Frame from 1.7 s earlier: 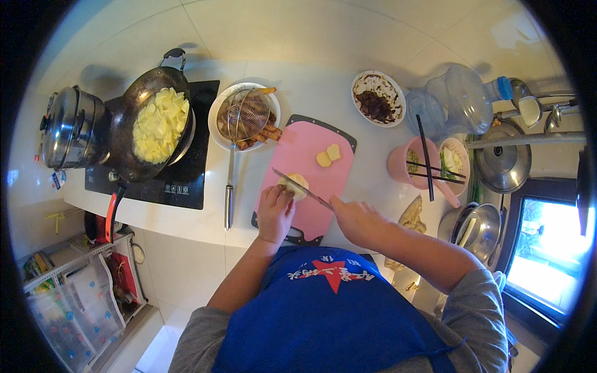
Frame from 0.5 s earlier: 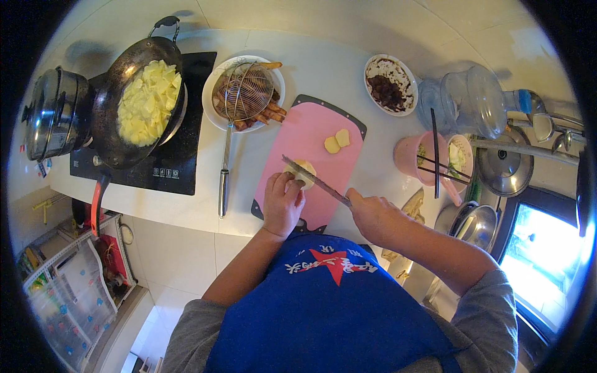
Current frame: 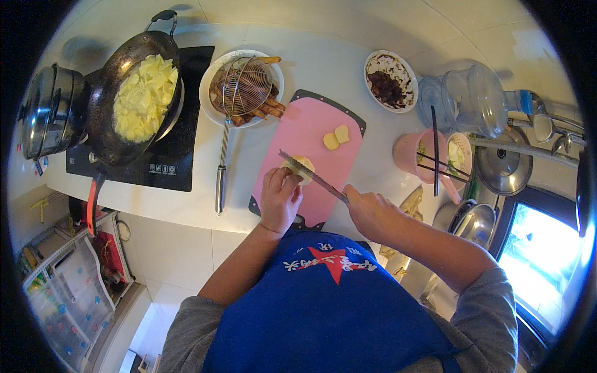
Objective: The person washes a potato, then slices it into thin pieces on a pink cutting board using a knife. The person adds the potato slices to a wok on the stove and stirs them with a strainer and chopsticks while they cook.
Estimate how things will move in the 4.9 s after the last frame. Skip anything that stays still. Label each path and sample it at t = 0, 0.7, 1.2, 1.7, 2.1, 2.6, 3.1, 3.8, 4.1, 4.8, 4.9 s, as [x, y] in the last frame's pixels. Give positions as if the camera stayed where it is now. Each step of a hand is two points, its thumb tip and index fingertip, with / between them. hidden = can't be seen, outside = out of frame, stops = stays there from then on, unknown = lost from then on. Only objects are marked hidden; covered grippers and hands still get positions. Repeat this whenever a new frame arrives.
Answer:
peeled potato: [298, 171] [299, 170] [299, 170] [298, 172] [295, 168] [302, 160] [308, 169] [316, 175] [319, 181] stops
left hand: [295, 189]/[298, 179] [294, 186]/[299, 177] [288, 177]/[289, 167] [281, 186]/[270, 175] [295, 179]/[278, 165] [305, 176]/[288, 151] [303, 184]/[292, 168] [305, 190]/[295, 175] [289, 194]/[280, 184] unknown
right hand: [351, 206]/[352, 199] [344, 207]/[345, 198] [341, 204]/[342, 197] [345, 212]/[343, 204] [347, 205]/[345, 196] [355, 211]/[351, 195] [350, 209]/[347, 197] [351, 208]/[347, 195] [351, 209]/[348, 196] [343, 206]/[340, 195] [346, 210]/[343, 197]

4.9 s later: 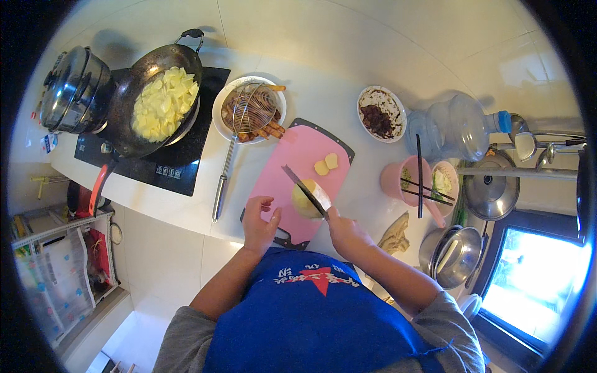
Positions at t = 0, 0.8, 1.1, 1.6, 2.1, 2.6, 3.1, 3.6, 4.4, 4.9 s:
kitchen cleaver: [307, 192] [307, 190] [307, 187] [311, 200] [311, 197] [308, 189] [303, 182] [306, 178] [326, 186] [309, 194]
peeled potato: [307, 199] [314, 198] [312, 195] [311, 198] [312, 195] [309, 189] [306, 186] [289, 188] [287, 188] [281, 191]
left hand: [278, 210]/[270, 200] [313, 213]/[313, 196] [308, 208]/[309, 192] [302, 206]/[304, 196] [300, 205]/[306, 195] [300, 201]/[305, 187] [298, 200]/[301, 184] [282, 203]/[280, 184] [284, 196]/[280, 186] [275, 194]/[267, 180]
right hand: [334, 228]/[331, 217] [329, 219]/[329, 209] [325, 214]/[327, 206] [341, 230]/[337, 218] [337, 224]/[334, 216] [330, 217]/[329, 209] [320, 207]/[323, 202] [319, 201]/[323, 194] [336, 216]/[339, 214] [331, 226]/[329, 213]

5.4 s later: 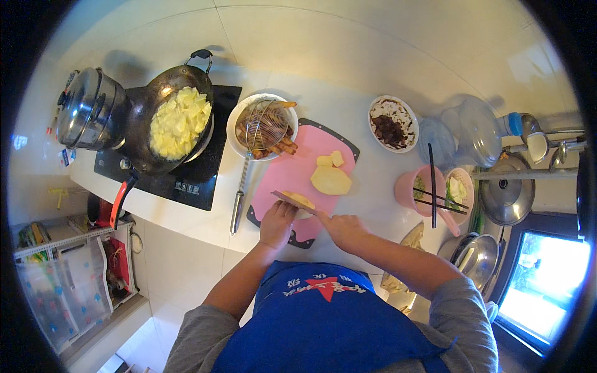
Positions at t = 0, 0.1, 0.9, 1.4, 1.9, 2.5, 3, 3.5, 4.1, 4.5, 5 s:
kitchen cleaver: [298, 203] [298, 203] [293, 199] [299, 209] [301, 210] [309, 198] [326, 198] [322, 204] [329, 226] [323, 203] [335, 220]
peeled potato: [299, 204] [300, 205] [297, 205] [299, 212] [299, 212] [299, 212] [300, 205] [287, 213] [280, 221] [290, 213] [296, 208]
thin potato wedge: hidden hidden hidden hidden hidden hidden hidden [301, 193] [302, 193] [302, 178] [306, 185]
left hand: [291, 217]/[294, 206] [291, 218]/[295, 208] [290, 224]/[292, 211] [297, 211]/[294, 202] [295, 207]/[294, 203] [305, 201]/[305, 185] [292, 220]/[299, 200] [284, 227]/[283, 208] [279, 235]/[283, 220] [285, 222]/[288, 207] [295, 204]/[296, 204]
right hand: [333, 228]/[322, 214] [331, 226]/[326, 216] [323, 219]/[321, 213] [320, 221]/[319, 215] [319, 221]/[315, 212] [320, 207]/[319, 197] [343, 225]/[346, 218] [343, 229]/[345, 224] [351, 248]/[353, 242] [340, 228]/[345, 226] [347, 250]/[350, 244]

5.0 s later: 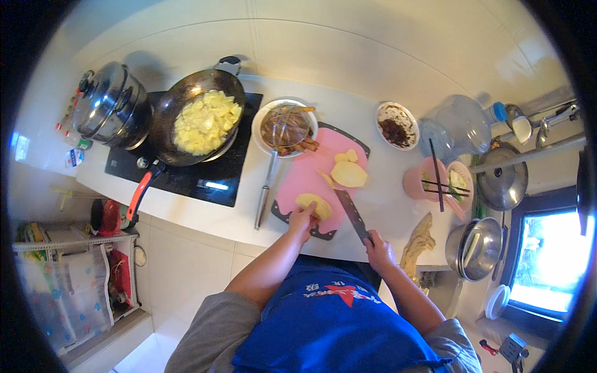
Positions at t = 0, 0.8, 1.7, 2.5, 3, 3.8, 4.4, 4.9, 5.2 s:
kitchen cleaver: [353, 214] [320, 209] [319, 206] [310, 200] [309, 200] [318, 207] [319, 208] [344, 194] [352, 195]
left hand: [314, 202]/[313, 203] [315, 223]/[315, 211] [319, 223]/[319, 212] [314, 222]/[315, 215] [315, 222]/[315, 214] [303, 204]/[301, 201] [309, 205]/[312, 194] [314, 223]/[316, 205] [308, 208]/[314, 209]
right hand: [366, 240]/[368, 235] [356, 229]/[349, 220] [353, 224]/[349, 216] [339, 217]/[337, 212] [336, 216]/[334, 211] [337, 215]/[336, 212] [338, 213]/[339, 212] [358, 218]/[360, 225] [361, 220]/[361, 229]

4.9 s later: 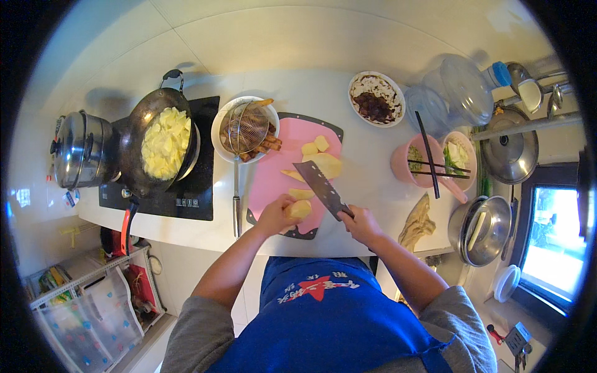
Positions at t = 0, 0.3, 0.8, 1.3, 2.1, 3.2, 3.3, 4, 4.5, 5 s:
kitchen cleaver: [322, 187] [331, 187] [327, 194] [330, 196] [327, 198] [295, 208] [294, 208] [300, 214] [303, 216] [306, 216]
peeled potato: [298, 210] [287, 218] [277, 216] [287, 204] [286, 205] [295, 208] stops
left hand: [296, 222]/[296, 202] [283, 212]/[293, 208] [278, 218]/[279, 211] [285, 207]/[282, 196] [291, 210]/[270, 194] [292, 226]/[292, 214] [290, 224]/[288, 212] [285, 211]/[280, 208] [285, 211]/[282, 208] [299, 208]/[299, 207]
right hand: [339, 214]/[344, 219] [344, 215]/[346, 223] [344, 219]/[347, 228] [349, 220]/[352, 229] [347, 221]/[352, 229] [331, 231]/[324, 221] [331, 231]/[325, 221] [324, 230]/[322, 225] [324, 226]/[322, 224] [325, 225]/[322, 223]

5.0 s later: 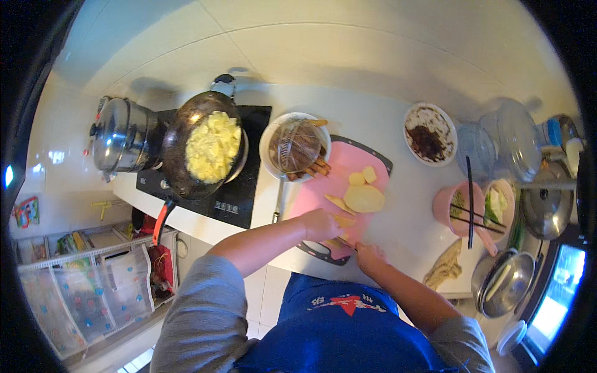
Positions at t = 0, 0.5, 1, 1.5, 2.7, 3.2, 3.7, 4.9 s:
kitchen cleaver: [341, 241] [353, 239] [385, 235] [380, 237] [366, 250] stops
wire mesh strainer with metal handle: [285, 173] [285, 173] [285, 173] [285, 173] [202, 163] [191, 193] [197, 145] [217, 120]
pile of thin potato slices: [213, 146] [213, 146] [213, 146] [213, 146] [213, 146] [211, 145] [219, 130] [238, 128]
left hand: [337, 233]/[337, 232] [343, 238]/[347, 222] [304, 287]/[302, 280] [269, 284]/[265, 277] [224, 272]/[218, 267] [226, 275]/[220, 271] [217, 268]/[209, 264] [180, 225]/[169, 218]
right hand: [358, 253]/[356, 250] [361, 246]/[363, 243] [406, 251]/[410, 233] [404, 245]/[406, 228] [285, 239]/[289, 231] [240, 217]/[253, 216] [251, 182]/[260, 187] [266, 143]/[279, 147]

